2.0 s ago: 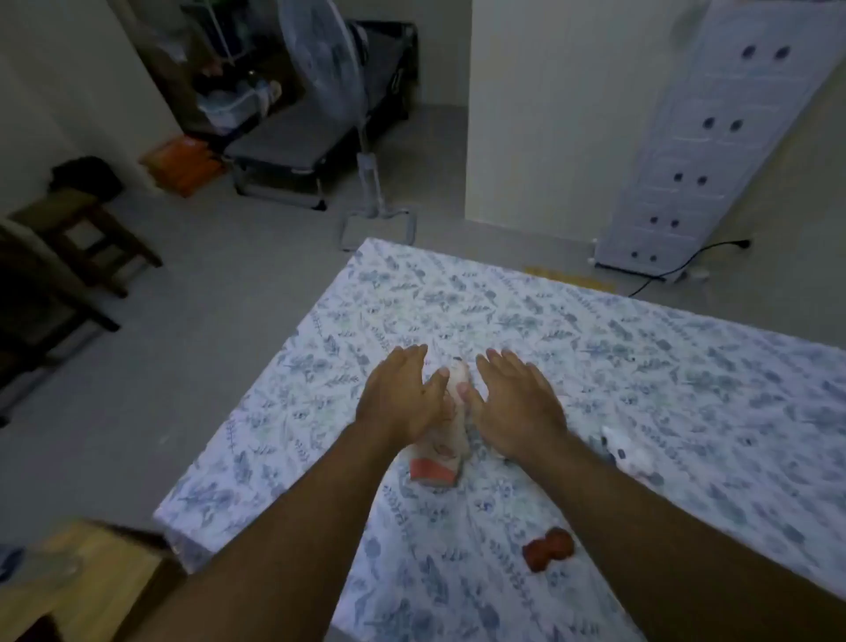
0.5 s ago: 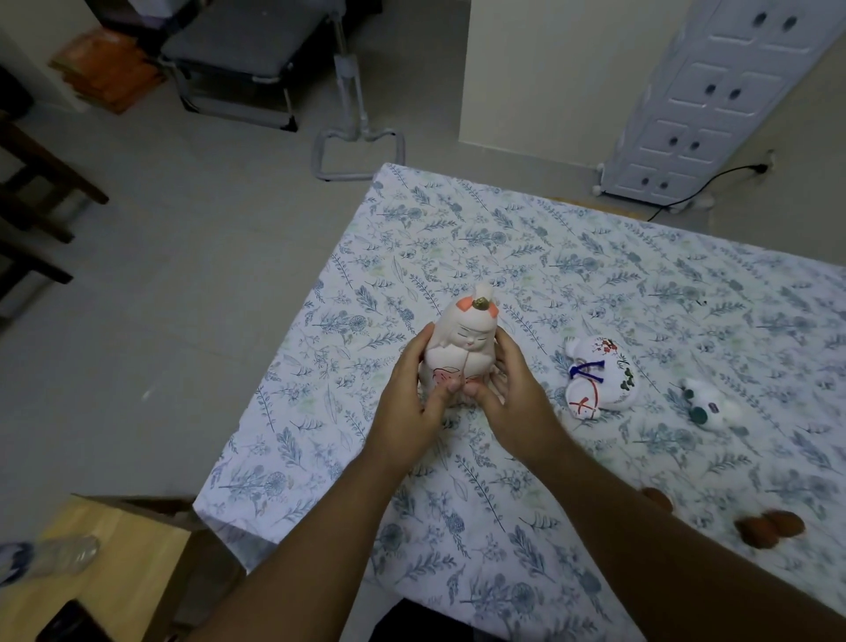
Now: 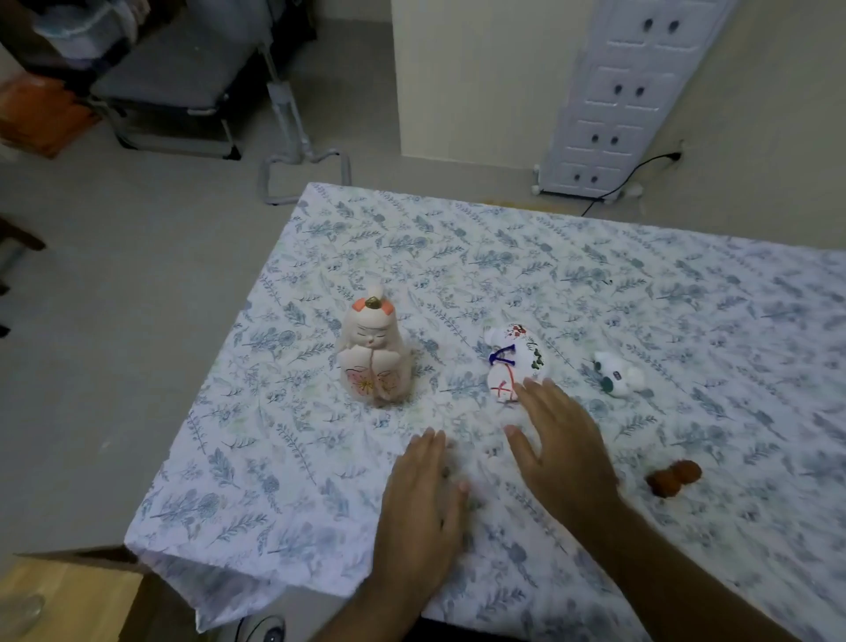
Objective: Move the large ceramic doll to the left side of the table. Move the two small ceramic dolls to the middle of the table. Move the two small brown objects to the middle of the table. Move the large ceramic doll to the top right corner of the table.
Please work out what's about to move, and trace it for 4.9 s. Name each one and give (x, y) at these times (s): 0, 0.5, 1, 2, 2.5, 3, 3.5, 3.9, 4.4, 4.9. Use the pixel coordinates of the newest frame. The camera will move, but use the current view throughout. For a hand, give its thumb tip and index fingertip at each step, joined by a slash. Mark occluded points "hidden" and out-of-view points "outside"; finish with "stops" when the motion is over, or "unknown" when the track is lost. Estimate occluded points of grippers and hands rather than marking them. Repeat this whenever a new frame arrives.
large cream ceramic doll: (374, 352) (374, 352) (374, 352) (374, 352) (374, 352) (374, 352) (368, 346) (440, 325) outside outside
small white ceramic doll with purple ribbon: (514, 363) (514, 356) (555, 341) stops
small brown wooden figure: (566, 474) (566, 474) (566, 474) (575, 463) (565, 453) (574, 454) stops
small brown wooden figure: (673, 478) (673, 478) (673, 478) (674, 467) (624, 468) stops
left hand: (462, 477)/(440, 428) (530, 372)/(485, 363) (567, 360)/(543, 320) (589, 482)/(581, 458) (573, 473)/(578, 450) (501, 450)/(481, 411) (357, 362)/(332, 324) (434, 332)/(427, 289) outside outside
right hand: (512, 426)/(519, 385) (625, 379)/(642, 361) (597, 375)/(609, 340) (646, 475)/(659, 443) (614, 488)/(621, 471) (551, 440)/(553, 404) (368, 368)/(374, 314) (453, 352)/(471, 296) outside outside

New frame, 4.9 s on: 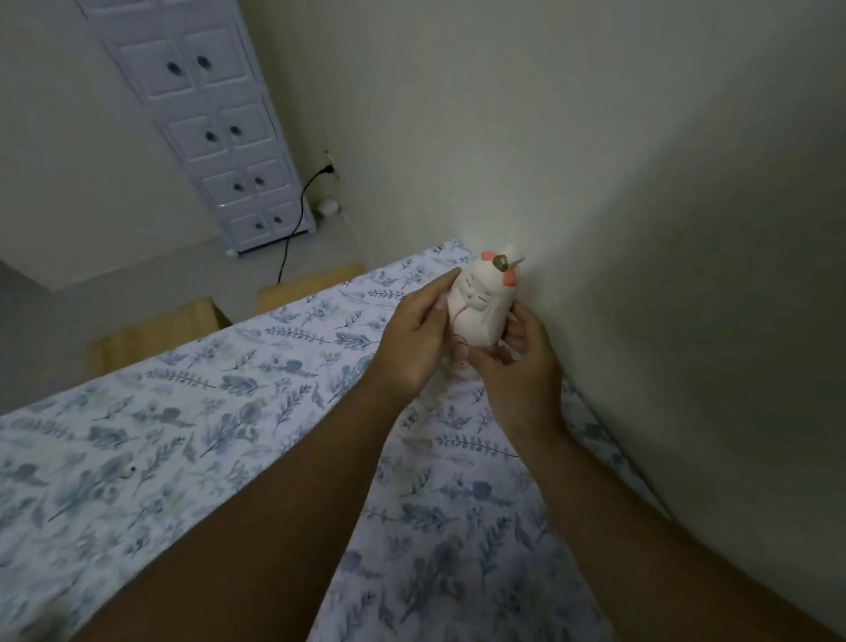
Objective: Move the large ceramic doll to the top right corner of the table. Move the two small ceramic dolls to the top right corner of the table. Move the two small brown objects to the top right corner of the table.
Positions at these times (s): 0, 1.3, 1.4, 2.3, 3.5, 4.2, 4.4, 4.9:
small white ceramic doll with purple ribbon: outside outside outside (153, 602) (504, 398) (499, 411) stops
tiny white ceramic doll: outside outside outside (242, 620) (539, 460) (537, 468) stops
left hand: (441, 297)/(464, 274) (154, 584)/(150, 526) outside/(16, 636) outside/(134, 588) (508, 425)/(493, 390) (366, 551)/(341, 489) outside outside
right hand: (463, 345)/(495, 300) (269, 529)/(293, 464) outside/(167, 566) outside/(241, 591) (504, 474)/(540, 447) (445, 565)/(475, 500) outside/(306, 641) outside

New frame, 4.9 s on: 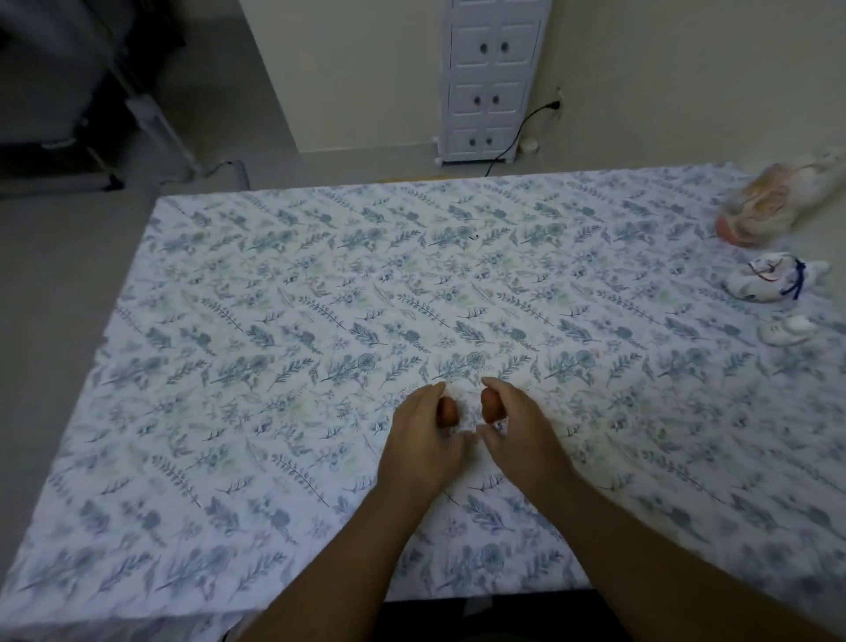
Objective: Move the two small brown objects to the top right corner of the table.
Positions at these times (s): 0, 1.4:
small brown wooden figure: (447, 412) (828, 379)
small brown wooden figure: (492, 405) (823, 437)
left hand: (463, 435)/(454, 415) (839, 400)/(845, 371)
right hand: (476, 426)/(484, 379) (833, 424)/outside

